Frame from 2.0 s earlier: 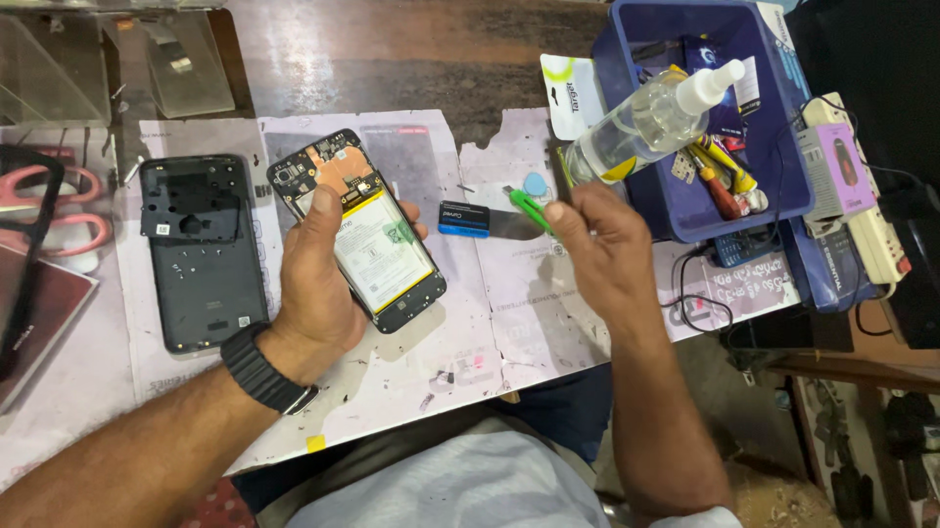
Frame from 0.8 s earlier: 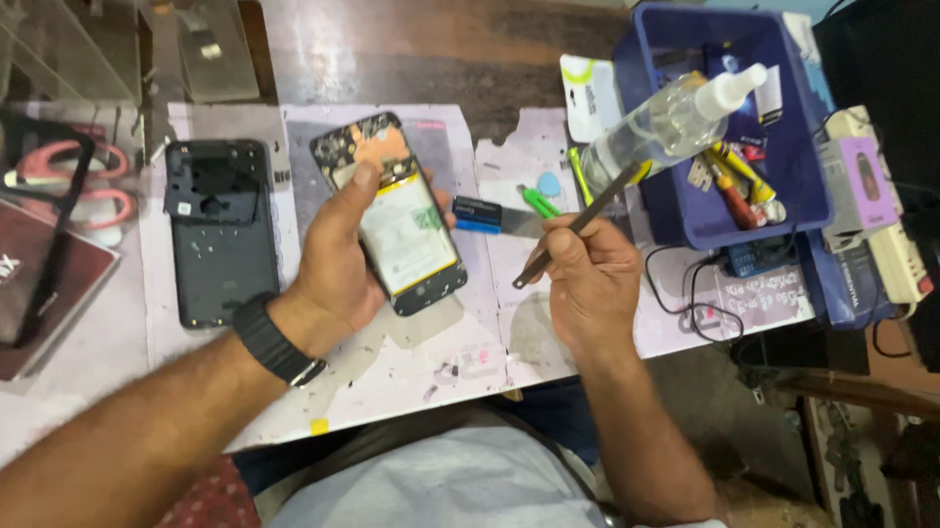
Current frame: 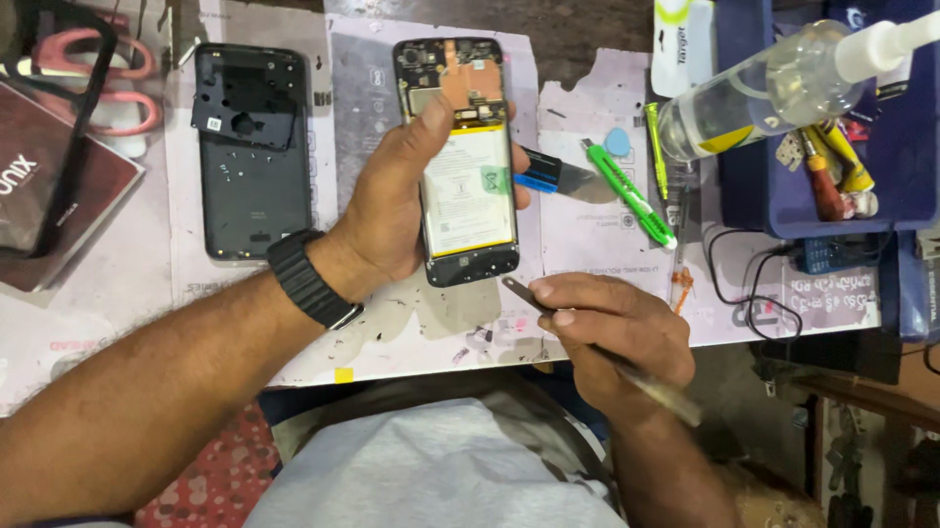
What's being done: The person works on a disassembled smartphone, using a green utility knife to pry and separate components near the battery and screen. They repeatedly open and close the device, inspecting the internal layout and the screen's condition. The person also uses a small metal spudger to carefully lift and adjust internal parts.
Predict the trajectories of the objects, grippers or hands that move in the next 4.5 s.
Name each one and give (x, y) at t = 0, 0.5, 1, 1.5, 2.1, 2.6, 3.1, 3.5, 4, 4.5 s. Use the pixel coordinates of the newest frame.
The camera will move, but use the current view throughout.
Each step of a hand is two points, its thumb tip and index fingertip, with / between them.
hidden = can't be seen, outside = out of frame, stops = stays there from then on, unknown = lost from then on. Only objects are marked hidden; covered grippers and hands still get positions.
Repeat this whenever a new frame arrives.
flat dark metal pry tool: (602, 352) (552, 327) (525, 329) (518, 339) (511, 337) (522, 330) (552, 334) (553, 291) (539, 278) (523, 292)
left hand: (432, 102)/(509, 119) (465, 143)/(521, 150) (451, 119)/(514, 147) (442, 114)/(507, 145) (435, 108)/(500, 148) (444, 109)/(508, 135) (442, 109)/(518, 132) (422, 99)/(514, 112) (425, 106)/(516, 114) (420, 97)/(515, 109)
right hand: (545, 315)/(566, 318) (507, 297)/(516, 292) (492, 298)/(488, 280) (490, 304)/(486, 283) (484, 294)/(487, 289) (495, 286)/(494, 285) (497, 298)/(512, 294) (489, 269)/(517, 255) (479, 253)/(506, 244) (466, 258)/(482, 245)

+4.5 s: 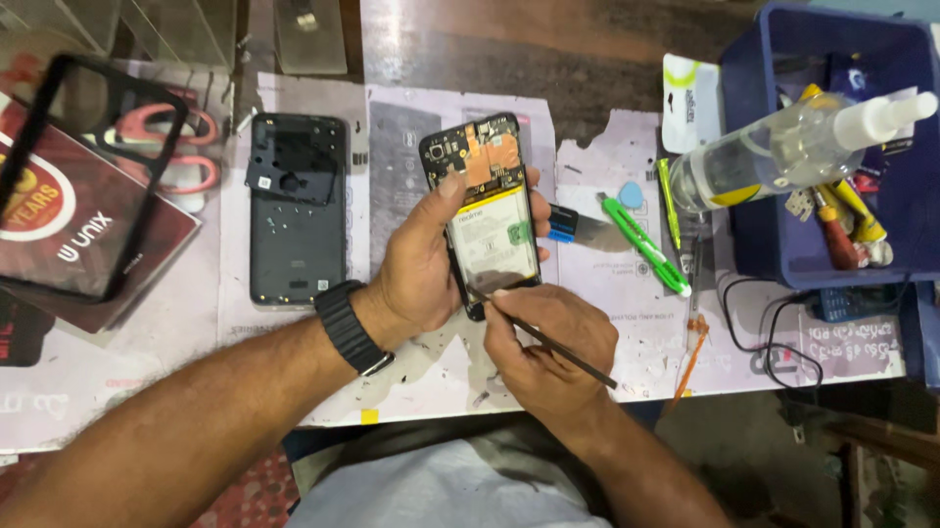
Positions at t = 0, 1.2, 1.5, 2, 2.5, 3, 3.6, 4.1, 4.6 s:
opened smartphone with exposed battery: (483, 214) (500, 219) (500, 218) (503, 224) (499, 222) (496, 225) (492, 219) stops
flat dark metal pry tool: (543, 339) (627, 332) (623, 329) (603, 329) (575, 319) (604, 321) (608, 327) (575, 342) (600, 330)
left hand: (450, 169)/(532, 174) (474, 183)/(542, 186) (480, 185)/(542, 187) (492, 189)/(541, 191) (488, 179)/(535, 186) (482, 178)/(536, 187) (470, 167)/(526, 182) stops
right hand: (490, 307)/(505, 296) (581, 300)/(596, 287) (579, 296)/(592, 283) (573, 292)/(585, 279) (556, 279)/(565, 269) (566, 289)/(578, 278) (569, 289)/(585, 280) (552, 293)/(568, 287) (561, 291)/(573, 283)

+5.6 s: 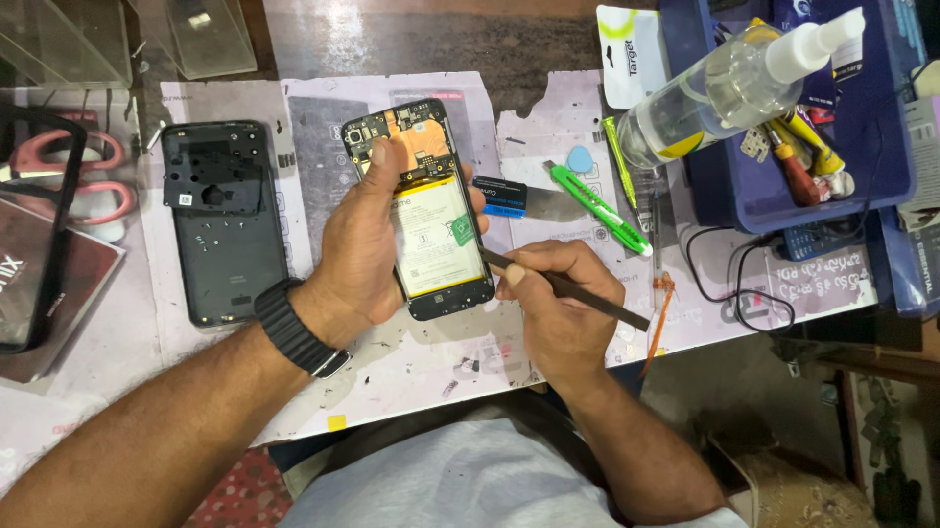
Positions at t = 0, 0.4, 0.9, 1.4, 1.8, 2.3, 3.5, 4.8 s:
flat dark metal pry tool: (566, 289) (567, 284) (546, 318) (545, 312) (529, 348) (558, 298) (529, 289) (566, 277)
left hand: (373, 142)/(461, 171) (374, 142)/(461, 171) (375, 143)/(460, 169) (375, 142)/(458, 170) (371, 134)/(450, 160) (386, 142)/(461, 176) (410, 169)/(466, 153) (401, 171)/(473, 167)
right hand: (516, 271)/(523, 262) (522, 271)/(527, 261) (506, 276)/(519, 273) (503, 276)/(520, 270) (506, 295)/(518, 303) (508, 261)/(524, 253) (495, 241)/(508, 232) (512, 247)/(520, 241)

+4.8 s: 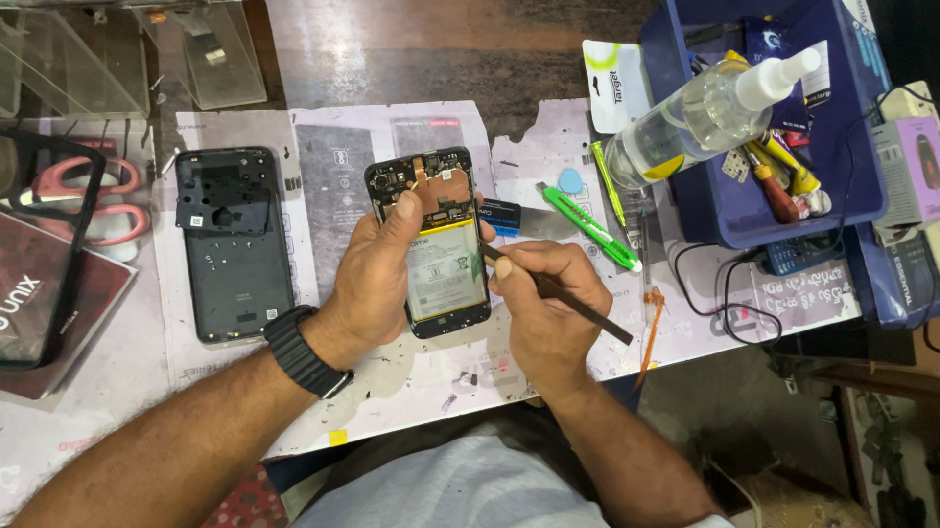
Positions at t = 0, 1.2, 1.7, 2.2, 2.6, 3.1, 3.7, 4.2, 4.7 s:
flat dark metal pry tool: (557, 293) (559, 296) (525, 334) (546, 318) (545, 307) (544, 302) (528, 309) (547, 292) (561, 274)
left hand: (400, 195)/(468, 192) (408, 192)/(470, 197) (410, 190)/(474, 212) (405, 193)/(461, 193) (414, 203)/(464, 190) (417, 206)/(468, 192) (420, 203)/(463, 198) (412, 197)/(463, 201) (412, 195)/(466, 206)
right hand: (506, 265)/(513, 259) (503, 270)/(518, 264) (498, 282)/(514, 280) (506, 277)/(526, 274) (500, 263)/(516, 259) (500, 258)/(517, 254) (490, 264)/(504, 258) (495, 260)/(507, 255) (502, 256)/(512, 251)

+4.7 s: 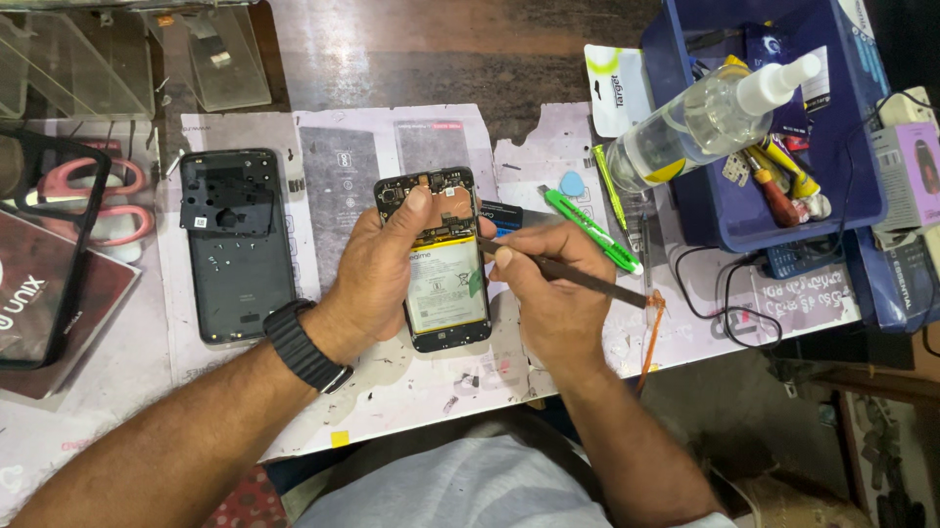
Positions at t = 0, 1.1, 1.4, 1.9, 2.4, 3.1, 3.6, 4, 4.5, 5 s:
flat dark metal pry tool: (562, 273) (561, 278) (566, 267) (566, 277) (565, 294) (584, 292) (574, 268) (562, 282) (581, 291) (582, 319)
left hand: (416, 193)/(469, 204) (388, 184)/(467, 206) (392, 183)/(468, 206) (428, 218)/(477, 221) (435, 219)/(483, 230) (456, 238)/(493, 228) (443, 221)/(483, 224) (439, 223)/(478, 212) (423, 208)/(469, 213) (419, 202)/(465, 203)
right hand: (504, 254)/(514, 249) (506, 250)/(517, 250) (508, 249)/(521, 247) (510, 251)/(526, 251) (515, 257)/(528, 260) (526, 265)/(542, 266) (515, 257)/(530, 242) (493, 257)/(507, 253) (510, 267)/(524, 258) (506, 299)/(512, 295)

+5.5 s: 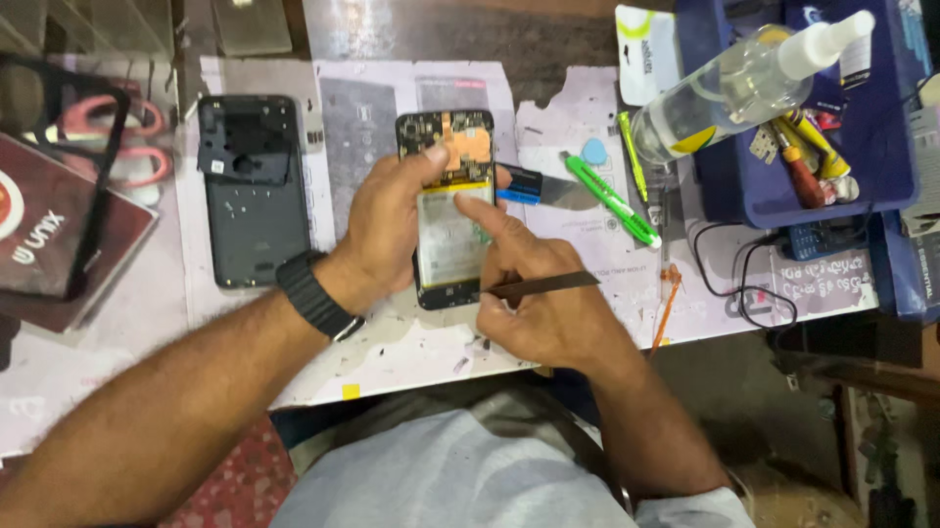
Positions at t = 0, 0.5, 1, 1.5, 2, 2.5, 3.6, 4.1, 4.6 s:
opened smartphone with exposed battery: (451, 208) (435, 199) (436, 202) (436, 205) (438, 209) (439, 209) (432, 203) stops
flat dark metal pry tool: (542, 285) (536, 362) (534, 355) (508, 356) (499, 256) (509, 354) (587, 292) (574, 284) (550, 297)
left hand: (438, 149)/(491, 163) (414, 134)/(470, 151) (417, 137)/(472, 156) (391, 122)/(468, 145) (378, 125)/(470, 144) (387, 125)/(479, 147) (442, 166)/(467, 151) (445, 174)/(470, 154) (427, 148)/(468, 149)
right hand: (492, 303)/(463, 218) (506, 349)/(458, 288) (507, 353)/(462, 285) (494, 357)/(448, 282) (471, 290)/(445, 169) (489, 361)/(449, 285) (524, 272)/(523, 258) (510, 263)/(519, 252) (501, 258)/(513, 250)

